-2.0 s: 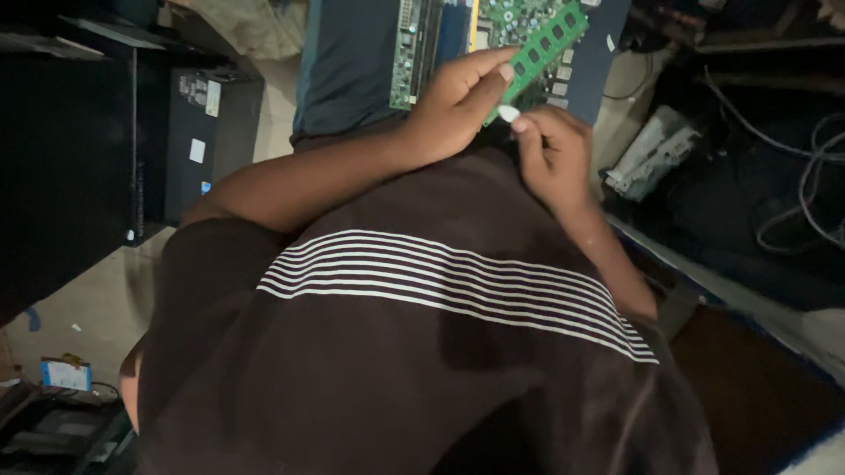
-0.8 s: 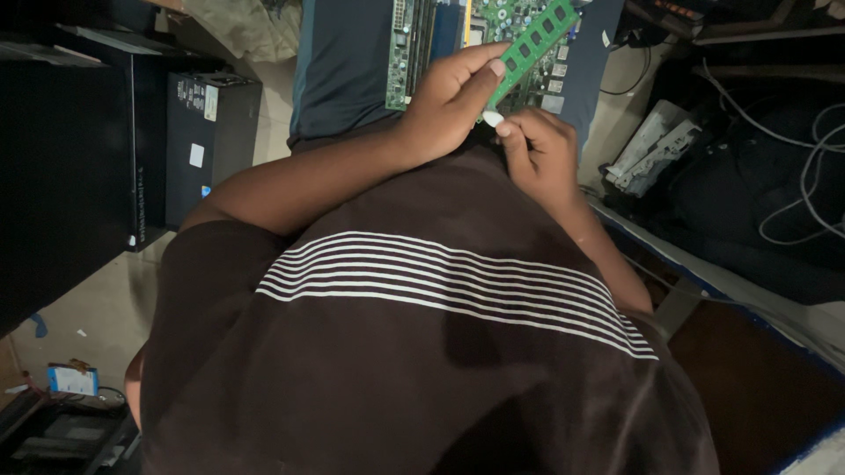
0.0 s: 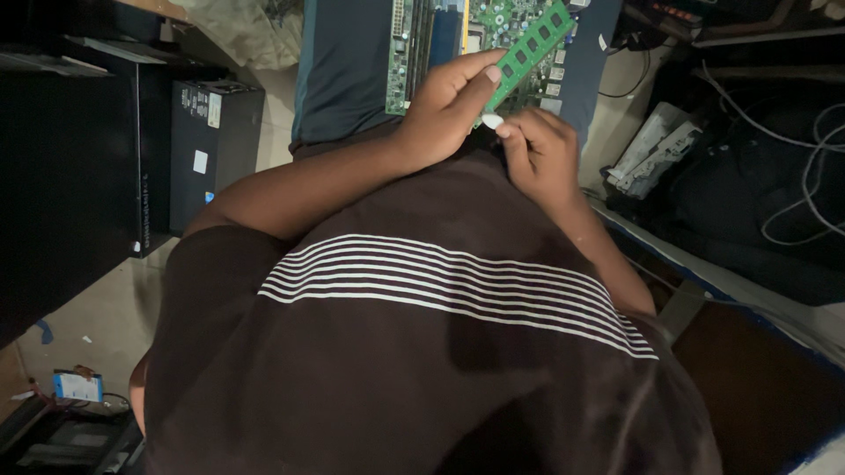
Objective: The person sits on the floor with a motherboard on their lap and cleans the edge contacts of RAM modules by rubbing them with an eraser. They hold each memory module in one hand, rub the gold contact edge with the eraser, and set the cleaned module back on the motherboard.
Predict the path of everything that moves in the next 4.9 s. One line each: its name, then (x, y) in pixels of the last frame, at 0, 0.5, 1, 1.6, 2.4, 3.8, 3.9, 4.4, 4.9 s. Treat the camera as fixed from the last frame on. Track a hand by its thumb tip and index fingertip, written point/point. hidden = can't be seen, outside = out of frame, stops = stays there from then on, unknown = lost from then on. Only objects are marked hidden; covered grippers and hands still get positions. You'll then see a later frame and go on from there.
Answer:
green RAM module: (519, 59) (517, 67) (519, 66) (516, 82) (515, 59) (521, 101) (514, 102) (509, 66) (513, 56)
small white cleaning brush: (498, 125) (495, 125) (496, 125) (572, 74) (497, 116) (563, 138) (539, 145) (543, 122) (483, 126)
left hand: (496, 74)/(518, 56) (488, 79)/(514, 62) (487, 81)/(512, 62) (491, 90)/(516, 75) (484, 71)/(510, 55) (499, 84)/(525, 43) (483, 82)/(528, 46) (484, 93)/(524, 27) (484, 76)/(516, 24)
right hand: (503, 123)/(506, 129) (499, 123)/(504, 128) (501, 123)/(507, 129) (578, 72)/(573, 76) (505, 116)/(504, 123) (540, 116)/(549, 115) (529, 118)/(541, 114) (520, 127)/(528, 119) (483, 129)/(500, 142)

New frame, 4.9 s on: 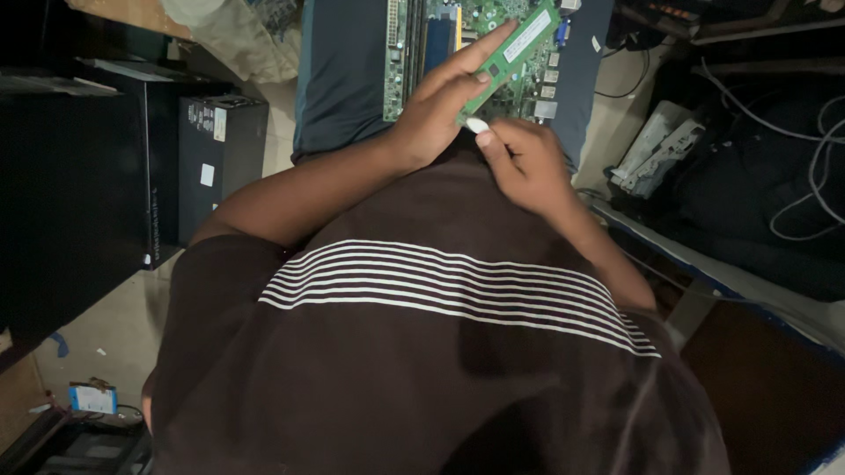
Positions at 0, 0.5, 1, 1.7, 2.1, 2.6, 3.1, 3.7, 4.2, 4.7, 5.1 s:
small white cleaning brush: (482, 131) (498, 110) (496, 111) (537, 81) (565, 64) (470, 133) (520, 92) (596, 44) (479, 126) (535, 82) (592, 53)
left hand: (481, 81)/(510, 30) (484, 67)/(515, 39) (483, 68)/(512, 39) (484, 78)/(512, 51) (490, 81)/(518, 55) (481, 73)/(509, 48) (487, 75)/(514, 51) (494, 77)/(519, 49) (486, 69)/(512, 41) (490, 78)/(516, 55) (492, 75)/(515, 48)
right hand: (482, 134)/(499, 146) (491, 116)/(504, 127) (490, 117)/(503, 130) (534, 85)/(543, 109) (560, 69)/(563, 97) (467, 140)/(490, 152) (515, 97)/(529, 117) (591, 50)/(587, 78) (478, 130)/(499, 145) (531, 87)/(540, 103) (585, 64)/(585, 95)

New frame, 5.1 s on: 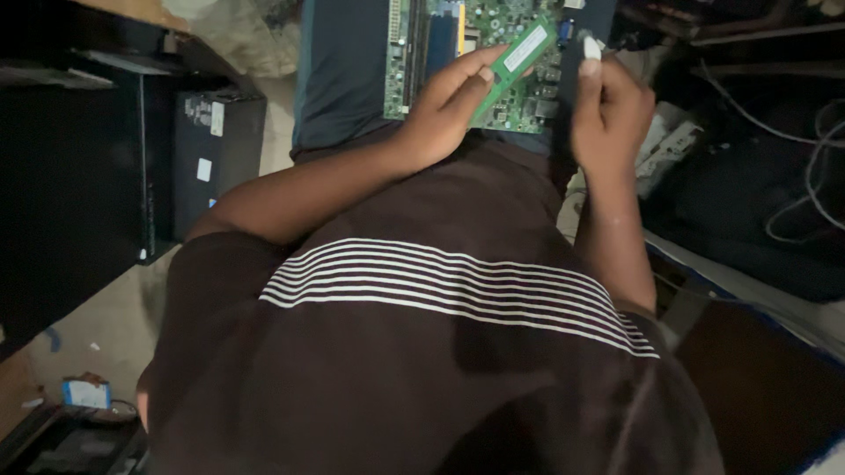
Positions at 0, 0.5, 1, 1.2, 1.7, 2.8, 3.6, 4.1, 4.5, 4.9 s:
green RAM module: (510, 71) (508, 64) (509, 63) (509, 61) (516, 77) (511, 65) (511, 73) (516, 77) (521, 90) (519, 60)
small white cleaning brush: (593, 53) (499, 108) (488, 118) (490, 113) (578, 53) (493, 120) (537, 84) (573, 60) (576, 58) (526, 95)
left hand: (492, 74)/(516, 46) (485, 71)/(510, 44) (484, 69)/(509, 43) (484, 68)/(509, 44) (493, 83)/(518, 57) (482, 73)/(513, 46) (488, 80)/(511, 58) (496, 84)/(514, 62) (508, 91)/(518, 83) (493, 66)/(501, 88)
right hand: (585, 63)/(585, 95) (493, 112)/(507, 127) (486, 124)/(501, 136) (488, 122)/(496, 124) (578, 61)/(584, 87) (489, 125)/(503, 137) (532, 89)/(545, 106) (570, 67)/(579, 96) (569, 67)/(573, 93) (528, 104)/(532, 121)

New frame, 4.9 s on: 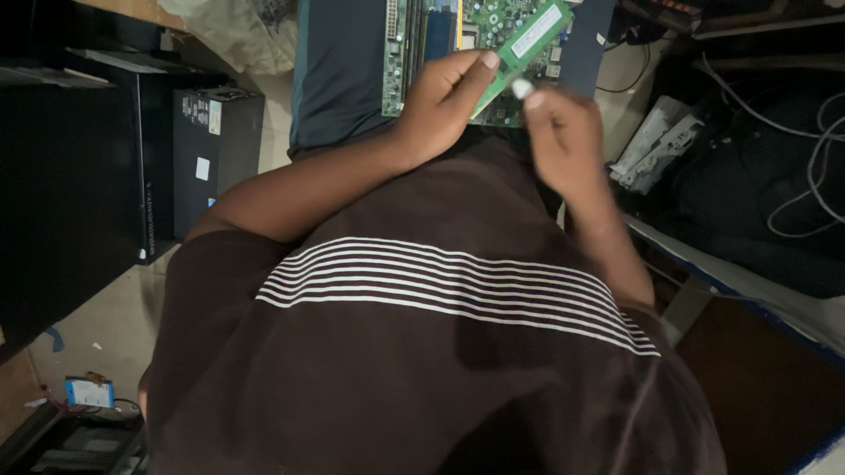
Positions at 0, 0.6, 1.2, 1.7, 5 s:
small white cleaning brush: (526, 91) (480, 120) (533, 77) (527, 102) hidden
left hand: (492, 62)/(501, 84) (485, 60)/(488, 89) (488, 72)/(502, 89) (492, 72)/(499, 91) (490, 43)/(518, 45)
right hand: (528, 100)/(532, 117) (480, 119)/(498, 137) (536, 81)/(542, 102) (533, 111)/(534, 126) unknown

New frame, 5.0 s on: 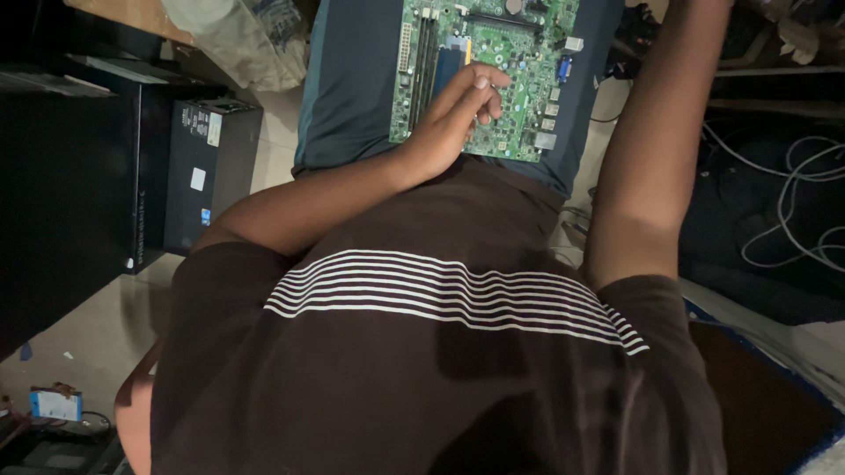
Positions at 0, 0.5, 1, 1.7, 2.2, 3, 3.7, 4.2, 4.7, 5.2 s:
small white cleaning brush: hidden hidden hidden (541, 132) (527, 134) (562, 125) (558, 131) (519, 145) (512, 147) (505, 154)
blue RAM module: (452, 67) (452, 67) (452, 67) (448, 89) (457, 88) (549, 103) (555, 95) (544, 93) stops
left hand: (490, 76)/(516, 78) (486, 81)/(511, 83) (461, 36)/(472, 20) (454, 93)/(445, 44) (438, 67)/(445, 34) (513, 110)/(522, 92) (515, 109)/(536, 87) (509, 104)/(532, 78) (508, 103)/(529, 76) (507, 106)/(525, 82)

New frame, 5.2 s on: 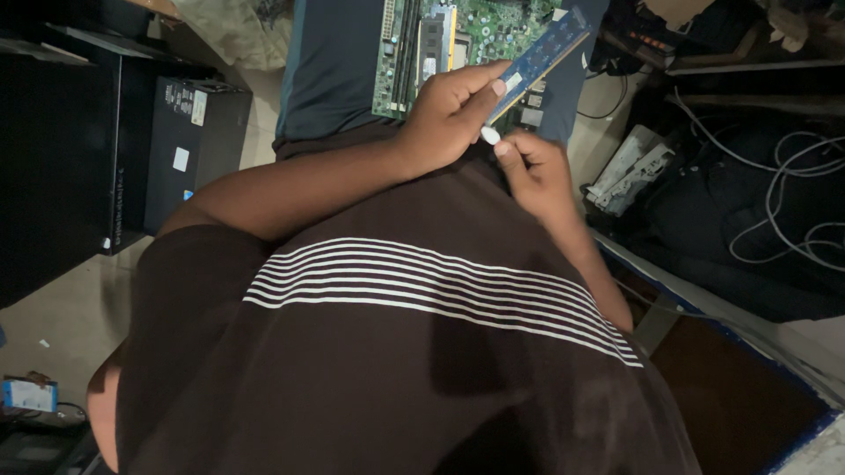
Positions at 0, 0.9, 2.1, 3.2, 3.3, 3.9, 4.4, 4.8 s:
small white cleaning brush: (495, 140) (515, 118) (571, 78) (581, 75) (597, 67) (536, 118) (507, 128) (493, 141)
blue RAM module: (533, 66) (529, 73) (523, 91) (523, 92) (537, 94) (536, 79) stops
left hand: (498, 88)/(516, 65) (496, 88)/(515, 68) (496, 106)/(516, 88) (498, 106)/(516, 88) (502, 110)/(519, 92) (501, 97)/(520, 77) (497, 91)/(518, 75) (495, 92)/(518, 77)
right hand: (500, 141)/(501, 155) (519, 123)/(519, 134) (576, 81)/(569, 102) (582, 88)/(574, 98) (596, 77)/(587, 91) (544, 123)/(540, 140) (515, 132)/(514, 142) (510, 140)/(510, 145)

